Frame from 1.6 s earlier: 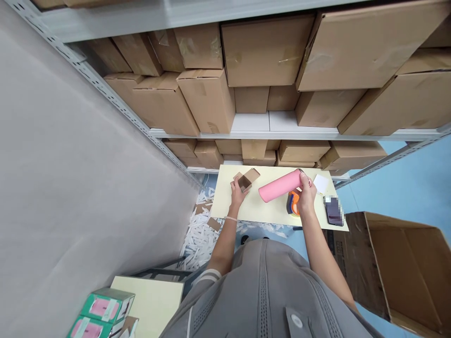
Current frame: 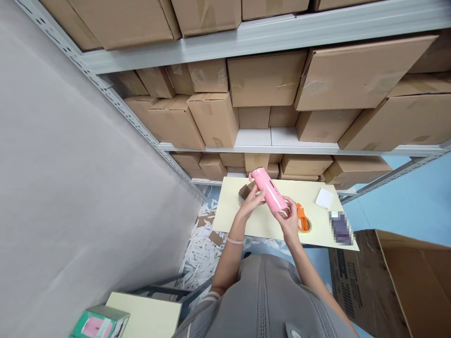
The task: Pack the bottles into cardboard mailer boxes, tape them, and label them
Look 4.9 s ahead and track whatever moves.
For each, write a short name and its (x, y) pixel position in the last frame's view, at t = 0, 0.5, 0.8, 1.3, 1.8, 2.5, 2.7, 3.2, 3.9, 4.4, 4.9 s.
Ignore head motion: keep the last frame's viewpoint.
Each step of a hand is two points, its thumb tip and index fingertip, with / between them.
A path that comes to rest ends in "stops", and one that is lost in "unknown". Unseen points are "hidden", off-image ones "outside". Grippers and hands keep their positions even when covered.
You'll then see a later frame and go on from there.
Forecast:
pink bottle with silver lid: (269, 191) (268, 191) (267, 192) (268, 197) (274, 202) (279, 200) (276, 202) (276, 201) (271, 204) (273, 202) (273, 225)
left hand: (266, 189)/(266, 182) (268, 189)/(264, 183) (264, 189)/(265, 184) (264, 190)/(263, 188) (265, 188)/(278, 194) (267, 192)/(281, 200) (266, 194)/(273, 200) (285, 217)/(278, 198) (280, 214)/(273, 197) (281, 219)/(271, 196) (264, 207)/(270, 190)
right hand: (274, 210)/(283, 198) (279, 210)/(281, 196) (283, 205)/(273, 199) (272, 215)/(281, 200) (268, 211)/(285, 193) (279, 208)/(294, 193) (286, 208)/(300, 195) (297, 204)/(289, 204) (266, 214)/(262, 224) (276, 205)/(272, 203) (276, 216)/(264, 220)

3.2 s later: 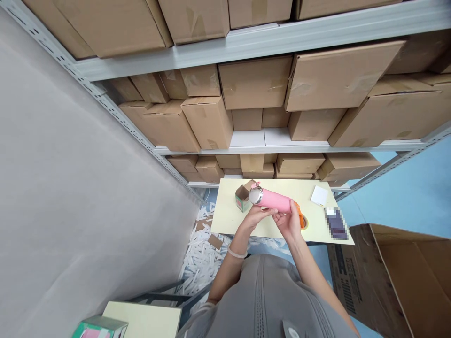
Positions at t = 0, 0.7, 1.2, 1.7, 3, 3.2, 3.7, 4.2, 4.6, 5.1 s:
pink bottle with silver lid: (271, 199) (266, 202) (268, 200) (268, 221) (247, 187) (245, 189) (243, 197) (244, 198) hidden hidden
left hand: (279, 214)/(273, 196) (274, 210)/(268, 195) (276, 215)/(266, 194) (258, 204)/(264, 188) (246, 200)/(237, 189) (247, 202)/(238, 188) (246, 206)/(240, 191) (246, 207)/(239, 191) (243, 205)/(238, 191) (246, 206)/(241, 192)
right hand: (290, 200)/(283, 201) (262, 213)/(258, 222) (271, 203)/(267, 201) (270, 213)/(259, 217) (244, 190)/(251, 179) (243, 192)/(247, 184) (244, 203)/(243, 192) (244, 203)/(246, 194) (239, 204)/(238, 205) (242, 198)/(242, 201)

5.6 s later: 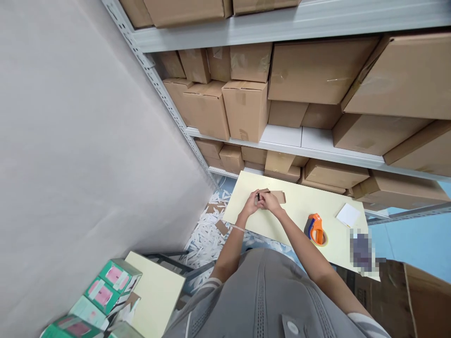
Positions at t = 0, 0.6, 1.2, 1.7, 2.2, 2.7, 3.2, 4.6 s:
left hand: (263, 206)/(260, 190) (263, 207)/(262, 192) (266, 207)/(260, 187) (262, 197)/(263, 190) (265, 201)/(261, 186) (262, 198)/(259, 186) stops
right hand: (262, 202)/(260, 203) (263, 201)/(260, 199) (282, 197)/(282, 194) (283, 188)/(278, 184) (261, 191)/(261, 184) (260, 194)/(259, 185) (256, 197)/(256, 188) (258, 196)/(261, 185)

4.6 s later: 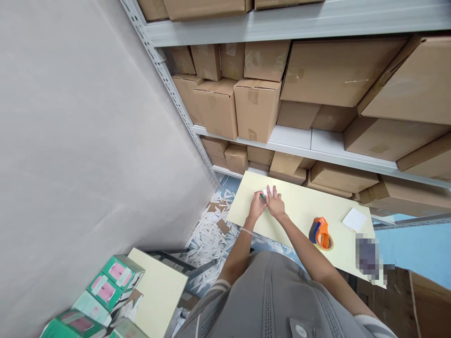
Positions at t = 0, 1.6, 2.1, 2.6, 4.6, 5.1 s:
small green and white product box: (264, 197) (264, 197) (264, 198) (265, 199) (261, 188) (256, 185)
left hand: (267, 202)/(265, 195) (268, 205)/(264, 195) (267, 205)/(265, 199) (264, 199)/(261, 195) (257, 183)/(260, 186) (252, 184)/(250, 184)
right hand: (265, 197)/(268, 187) (265, 195)/(267, 187) (265, 198)/(267, 188) (265, 198)/(266, 189) (266, 181)/(266, 183) unknown

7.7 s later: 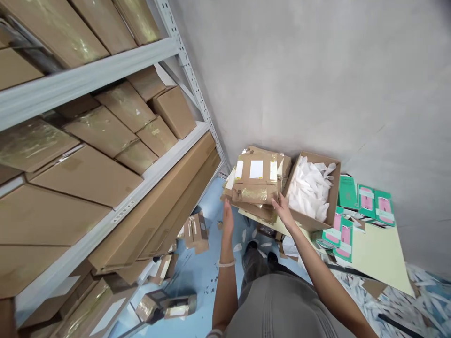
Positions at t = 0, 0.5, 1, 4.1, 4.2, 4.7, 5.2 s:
brown cardboard mailer box with white labels: (256, 177) (253, 176) (304, 174) hidden hidden hidden hidden
left hand: (227, 203)/(226, 198) (236, 179)/(234, 182) (271, 164)/(269, 170) unknown
right hand: (273, 198)/(279, 191) (267, 184)/(269, 187) (320, 202)/(320, 200) unknown

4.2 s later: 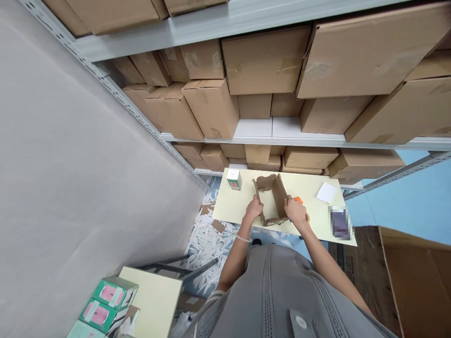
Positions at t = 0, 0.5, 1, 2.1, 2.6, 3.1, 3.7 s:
left hand: (262, 206)/(258, 195) (259, 193)/(253, 177) (256, 197)/(254, 190) (259, 194)/(258, 193) (259, 195)/(250, 180) (259, 194)/(263, 182) (261, 194)/(264, 190)
right hand: (287, 200)/(287, 202) (288, 191)/(286, 191) (288, 194)/(310, 189) (294, 197)/(292, 198) (294, 196)/(302, 185) (293, 194)/(294, 181) (293, 195)/(292, 192)

